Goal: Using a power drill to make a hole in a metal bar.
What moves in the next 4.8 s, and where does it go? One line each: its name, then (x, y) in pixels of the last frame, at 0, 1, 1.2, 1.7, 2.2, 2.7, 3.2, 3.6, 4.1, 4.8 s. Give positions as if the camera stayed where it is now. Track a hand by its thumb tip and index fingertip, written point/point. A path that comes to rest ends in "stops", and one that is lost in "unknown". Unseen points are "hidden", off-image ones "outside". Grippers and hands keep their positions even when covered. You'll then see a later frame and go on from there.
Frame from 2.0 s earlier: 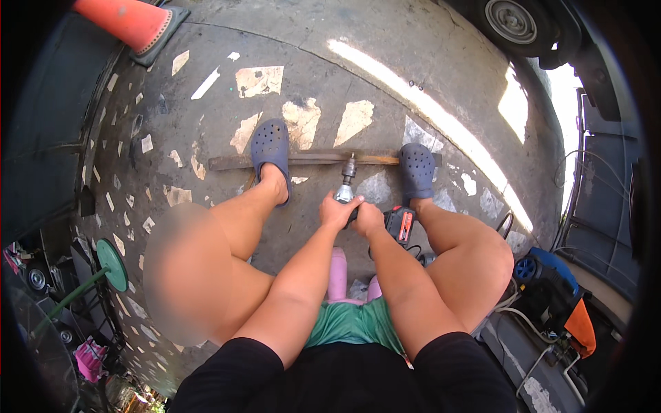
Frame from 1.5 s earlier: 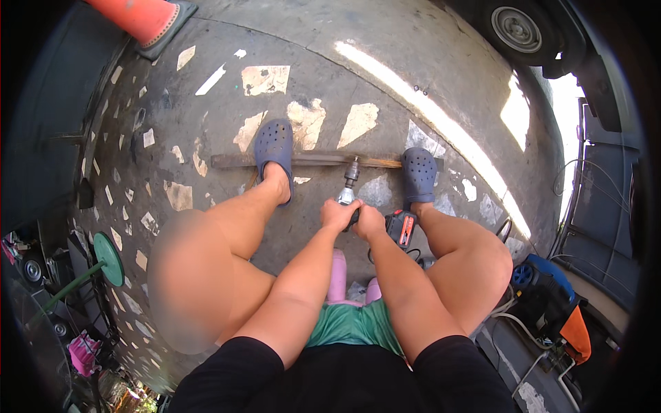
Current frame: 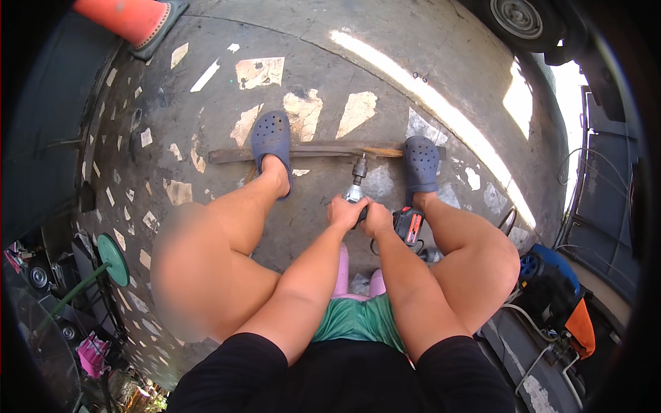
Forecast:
cordless drill with wire brush: (358, 203) (366, 200) (352, 210) (370, 202) (371, 195) (391, 194) (389, 185) stops
left hand: (367, 199)/(345, 202) (376, 198)/(352, 198) (361, 205)/(337, 207) (383, 204)/(354, 200) (389, 200)/(360, 194) (404, 197)/(380, 189) (406, 184)/(378, 174) (402, 185)/(374, 176) stops
right hand: (358, 219)/(365, 211) (358, 218)/(368, 210) (346, 221)/(354, 214) (363, 220)/(369, 209) (359, 208)/(365, 202) (378, 207)/(384, 202) stops

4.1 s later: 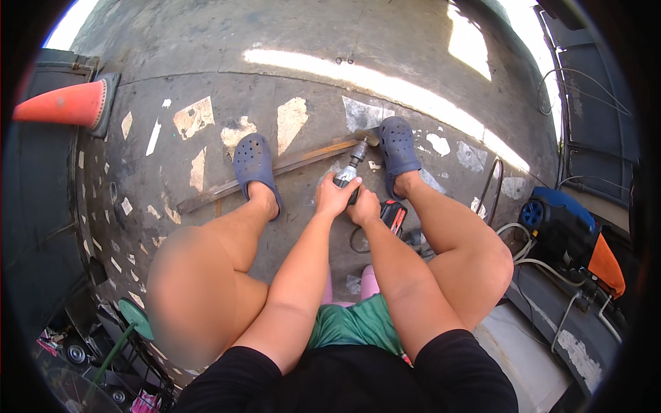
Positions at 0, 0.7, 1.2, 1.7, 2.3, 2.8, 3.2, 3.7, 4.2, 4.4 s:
cordless drill with wire brush: (350, 184) (347, 187) (347, 193) (354, 200) (346, 187) (343, 189) (347, 195) (354, 193) (346, 193) (343, 194)
left hand: (360, 180)/(335, 177) (356, 182)/(332, 181) (354, 188)/(333, 190) (363, 198)/(336, 193) (351, 183)/(329, 183) (348, 185)/(327, 186) (355, 191)/(332, 193) (363, 194)/(338, 189) (348, 189)/(330, 192) (348, 189)/(329, 192)

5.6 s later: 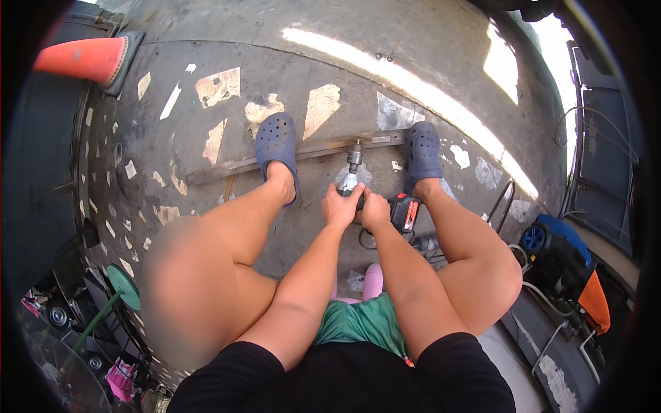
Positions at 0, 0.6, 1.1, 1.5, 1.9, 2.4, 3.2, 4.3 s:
cordless drill with wire brush: (354, 191) (355, 188) (349, 192) (354, 186) (355, 188) (351, 195) (340, 199) (348, 197)
left hand: (363, 185)/(342, 188) (359, 184)/(338, 187) (351, 182)/(333, 190) (356, 180)/(336, 187) (360, 184)/(336, 192) (355, 187)/(334, 196) (341, 187)/(322, 199) (348, 185)/(331, 197)
right hand: (357, 207)/(365, 198) (353, 207)/(363, 198) (354, 207)/(360, 200) (361, 204)/(365, 199) (360, 206)/(365, 201) (356, 209)/(361, 203) (347, 212)/(351, 204) (353, 209)/(357, 202)

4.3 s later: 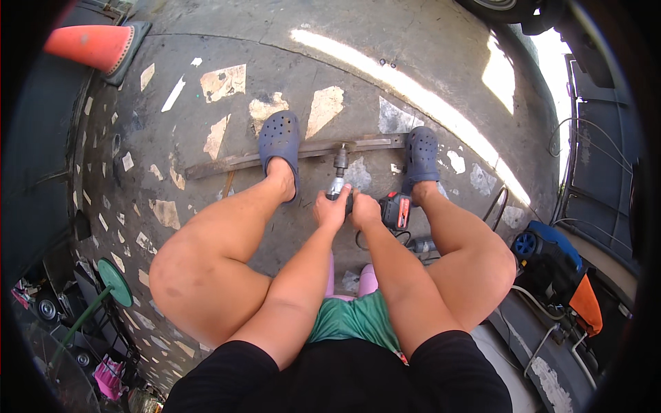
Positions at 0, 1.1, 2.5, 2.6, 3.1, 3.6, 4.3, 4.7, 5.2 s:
cordless drill with wire brush: (346, 197) (350, 204) hidden hidden hidden (452, 221) (444, 200) stops
thin rusty metal strip: (227, 185) (227, 185) (227, 185) (227, 185) (232, 193) (236, 200) (259, 134) (309, 49) (316, 61)
left hand: (348, 185)/(330, 197) (321, 183)/(320, 189) (241, 212)/(232, 206) (247, 193)/(239, 182) (252, 155)/(250, 149) (252, 155)/(254, 145) (254, 129)/(254, 124) (277, 47)/(276, 45) (276, 56)/(263, 52)
right hand: (351, 209)/(355, 203) (356, 213)/(360, 205) (431, 250)/(449, 238) (437, 263)/(454, 253) (413, 201)/(431, 187) (440, 225)/(457, 215) (401, 299)/(407, 294) (362, 314)/(363, 311) (385, 317)/(403, 315)

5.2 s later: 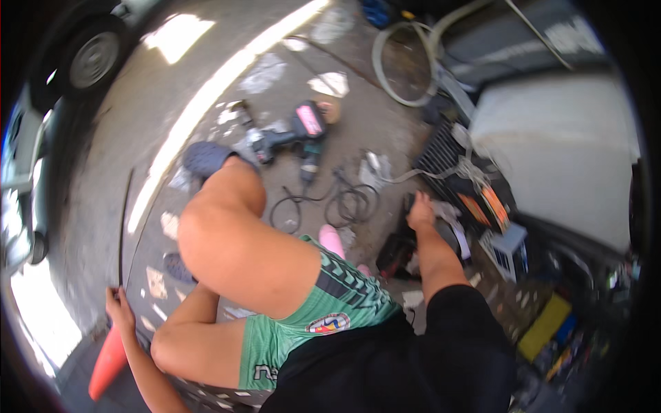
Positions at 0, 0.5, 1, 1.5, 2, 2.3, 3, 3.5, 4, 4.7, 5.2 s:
thin rusty metal strip: (121, 268) (152, 271) (191, 288) (207, 291) (205, 289) (205, 289) (207, 289) (207, 294) (210, 293) (205, 296) (207, 290)
dark sanding block: hidden hidden (160, 191) (203, 228) (199, 216) (202, 220) (202, 218) (197, 232) (211, 254) (200, 231) (206, 246)
left hand: (120, 287)/(119, 291) (152, 300)/(149, 303) (190, 308)/(186, 307) (198, 316)/(196, 317) (194, 316)/(192, 319) (195, 316)/(193, 319) (196, 317)/(195, 318) (196, 314)/(195, 317) (199, 314)/(199, 313) (192, 313)/(197, 314) (194, 312)/(199, 315)
right hand: (409, 216)/(418, 194) (417, 186)/(423, 178) (178, 217)/(163, 194) (215, 229)/(195, 221) (211, 223)/(192, 213) (216, 225)/(197, 219) (216, 225)/(198, 213) (213, 239)/(191, 227) (221, 248)/(202, 237) (211, 238)/(193, 230) (215, 234)/(197, 228)

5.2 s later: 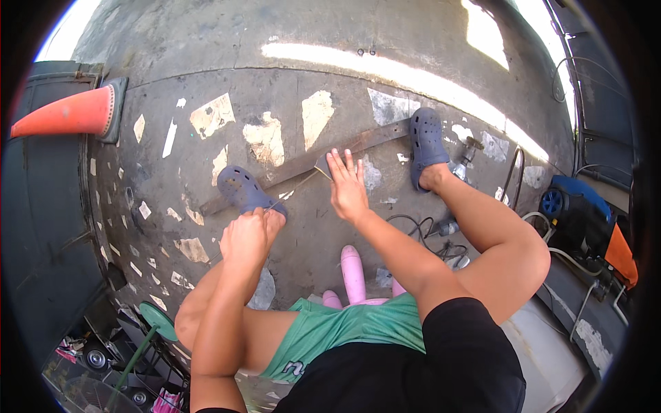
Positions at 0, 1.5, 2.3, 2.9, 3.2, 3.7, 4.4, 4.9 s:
thin rusty metal strip: (281, 199) (273, 211) (309, 154) (274, 188) (281, 194) (269, 198) stops
dark sanding block: (325, 166) (300, 188) (358, 128) (322, 180) (341, 135) (315, 164) (316, 168) (326, 160)
left hand: (268, 216)/(261, 220) (274, 220)/(268, 228) (297, 192)/(295, 192) (278, 202)/(268, 183) (265, 208)/(262, 197) (260, 217)/(255, 212) (252, 221)/(249, 223) (252, 219)/(246, 220)
right hand: (346, 171)/(340, 146) (322, 193)/(307, 162) (351, 134)/(346, 124) (332, 207)/(314, 192) (346, 154)/(338, 134) (320, 182)/(315, 155) (323, 182)/(320, 157) (335, 168)/(334, 146)

